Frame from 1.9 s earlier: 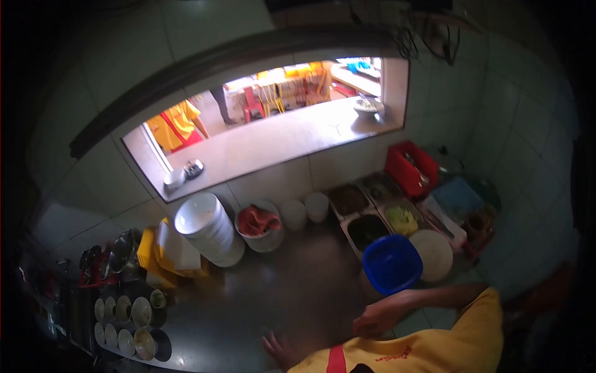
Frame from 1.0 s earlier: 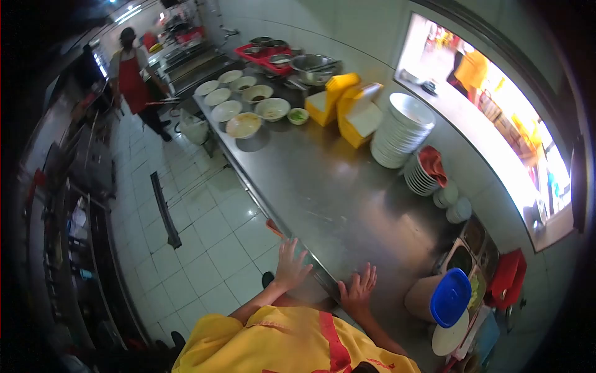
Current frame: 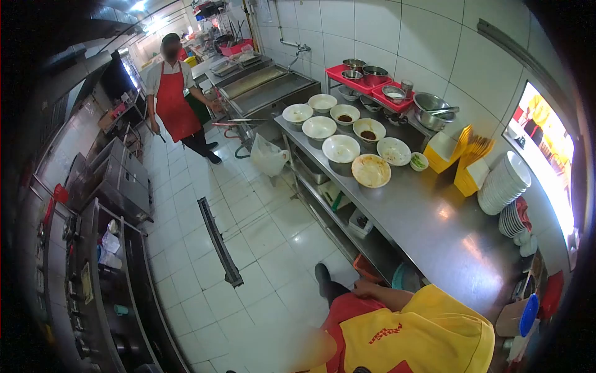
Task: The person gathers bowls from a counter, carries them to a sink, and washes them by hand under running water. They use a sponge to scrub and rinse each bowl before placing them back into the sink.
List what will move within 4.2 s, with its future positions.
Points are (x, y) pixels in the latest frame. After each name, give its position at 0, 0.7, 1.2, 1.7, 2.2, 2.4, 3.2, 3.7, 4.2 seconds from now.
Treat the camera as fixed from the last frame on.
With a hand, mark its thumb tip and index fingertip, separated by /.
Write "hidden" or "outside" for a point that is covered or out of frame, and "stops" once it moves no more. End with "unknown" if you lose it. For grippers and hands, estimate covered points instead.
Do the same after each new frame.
empty white bowl: (341, 148) (341, 148) (333, 145) (318, 124) (321, 132) (321, 132) (314, 114) (309, 130) (326, 128)
empty white bowl: (297, 113) (297, 113) (297, 111) (297, 99) (320, 99) (322, 102) (298, 117) hidden hidden
left hand: (299, 337)/(297, 339) (270, 202)/(269, 200) (287, 113)/(285, 115) (287, 102)/(289, 99) (312, 96)/(316, 96) (313, 100)/(317, 100) (294, 120)/(299, 118) (297, 118)/(304, 130) (303, 153)/(306, 155)
right hand: (350, 290)/(354, 288) (343, 162)/(340, 169) (336, 154)/(338, 154) (325, 132)/(330, 133) (326, 136)/(333, 141) (325, 138)/(333, 140) (324, 118)/(331, 118) (320, 128)/(327, 132) (340, 151)/(341, 156)

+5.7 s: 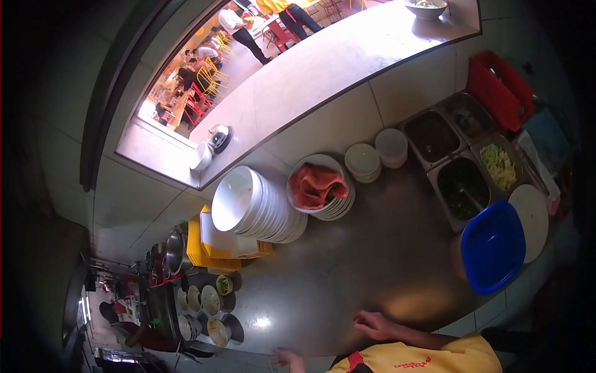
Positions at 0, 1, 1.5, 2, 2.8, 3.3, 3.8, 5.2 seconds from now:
white bowl with dark specks: (210, 300) (210, 300) (210, 300) (210, 300) (210, 300) (210, 300) (183, 322) (192, 331)
orange-stained bowl: (218, 332) (218, 332) (218, 332) (217, 333) (177, 327) (191, 331) (187, 335) hidden
left hand: (271, 350)/(275, 357) (289, 349)/(302, 344) outside (251, 371)/(256, 366) (174, 325)/(180, 321) (184, 324)/(190, 318) (182, 330)/(190, 326) (185, 306)/(184, 300)
right hand: (356, 324)/(356, 318) (343, 329)/(349, 327) (252, 347)/(256, 341) (225, 333)/(228, 334) (182, 327)/(184, 323) (211, 309)/(218, 309) (184, 332)/(185, 324) (204, 305)/(206, 299)

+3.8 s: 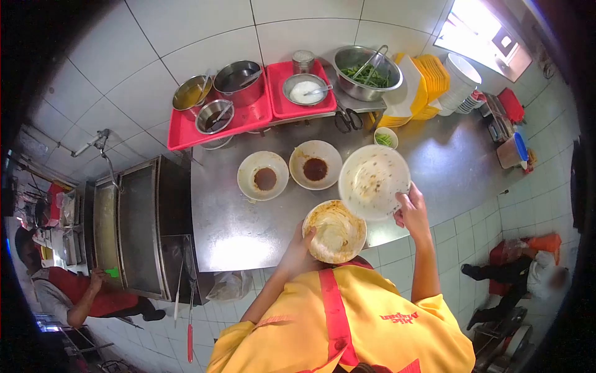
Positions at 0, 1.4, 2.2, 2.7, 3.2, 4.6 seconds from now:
white bowl with dark specks: (374, 183) (324, 227) (324, 227) (324, 227) (324, 227) (278, 309)
white bowl with dark sauce: (263, 175) (264, 175) (403, 171) (402, 172) (402, 172) hidden
white bowl with dark sauce: (315, 165) (320, 165) (440, 171) (437, 170) (437, 170) hidden
left hand: (315, 225)/(312, 219) (263, 191)/(255, 180) (396, 173)/(397, 164) (382, 162)/(372, 155) (262, 209)/(266, 204) (257, 339)/(246, 319)
right hand: (401, 194)/(397, 179) (338, 174)/(337, 165) (445, 182)/(442, 182) (424, 219)/(421, 222) (394, 243)/(391, 243) (289, 290)/(281, 283)

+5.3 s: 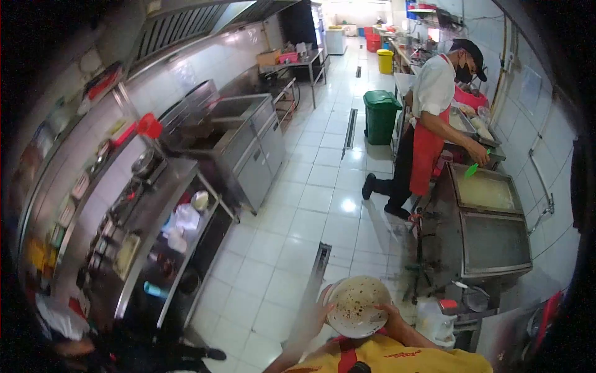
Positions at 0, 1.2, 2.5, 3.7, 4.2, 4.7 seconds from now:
white bowl with dark specks: (359, 307) (318, 112) (335, 62) (347, 48) (345, 42) (343, 39)
left hand: (331, 301)/(333, 288) (304, 110)/(309, 117) (330, 60)/(333, 64) (343, 45)/(345, 48) (341, 37)/(341, 40) (339, 37)/(340, 40)
right hand: (377, 303)/(373, 296) (326, 108)/(329, 110) (341, 62)/(340, 63) (351, 49)/(350, 51) (349, 45)/(348, 47) (346, 41)/(345, 42)

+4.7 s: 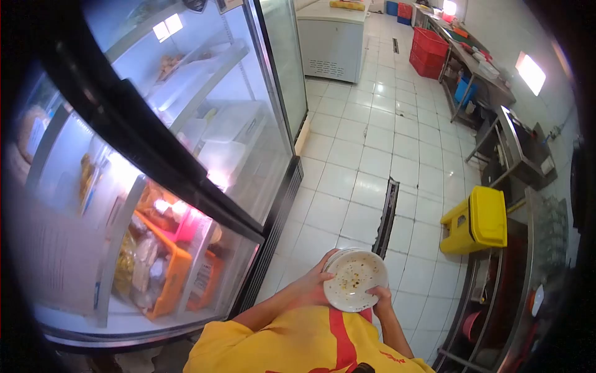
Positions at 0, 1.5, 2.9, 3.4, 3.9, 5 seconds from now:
white bowl with dark specks: (356, 281) (308, 205) (483, 129) (507, 120) (524, 146) (525, 156)
left hand: (334, 275)/(340, 250) (293, 189)/(304, 189) (483, 115)/(480, 123) (506, 108)/(505, 115) (528, 135)/(526, 141) (531, 155)/(531, 159)
right hand: (374, 289)/(369, 272) (322, 213)/(330, 202) (490, 138)/(487, 139) (512, 127)/(512, 128) (524, 154)/(523, 156) (548, 124)/(551, 124)

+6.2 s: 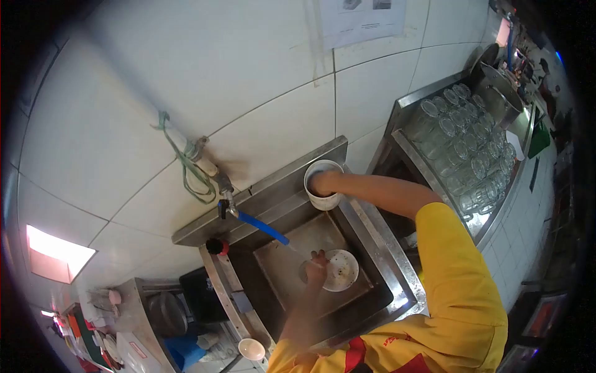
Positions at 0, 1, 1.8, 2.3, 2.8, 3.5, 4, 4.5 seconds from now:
white bowl with dark specks: (338, 270) (333, 283) (327, 280) (319, 282) (313, 283) (322, 287) stops
dark scouring sponge: hidden (342, 264) (328, 266) (327, 280) (322, 279) (318, 266) (321, 263) (314, 270)
left hand: (329, 259)/(321, 252) (321, 267)/(314, 264) (312, 265)/(311, 261) (305, 266)/(314, 261) (303, 266)/(305, 261) (310, 265)/(309, 258) (310, 263)/(311, 260) (317, 271)/(318, 266)
right hand: (327, 187)/(326, 186) (355, 251)/(349, 252) (330, 267)/(329, 258) (335, 280)/(329, 278) (328, 270)/(324, 267) (324, 267)/(319, 263) (324, 266)/(321, 263) (321, 265)/(312, 262)

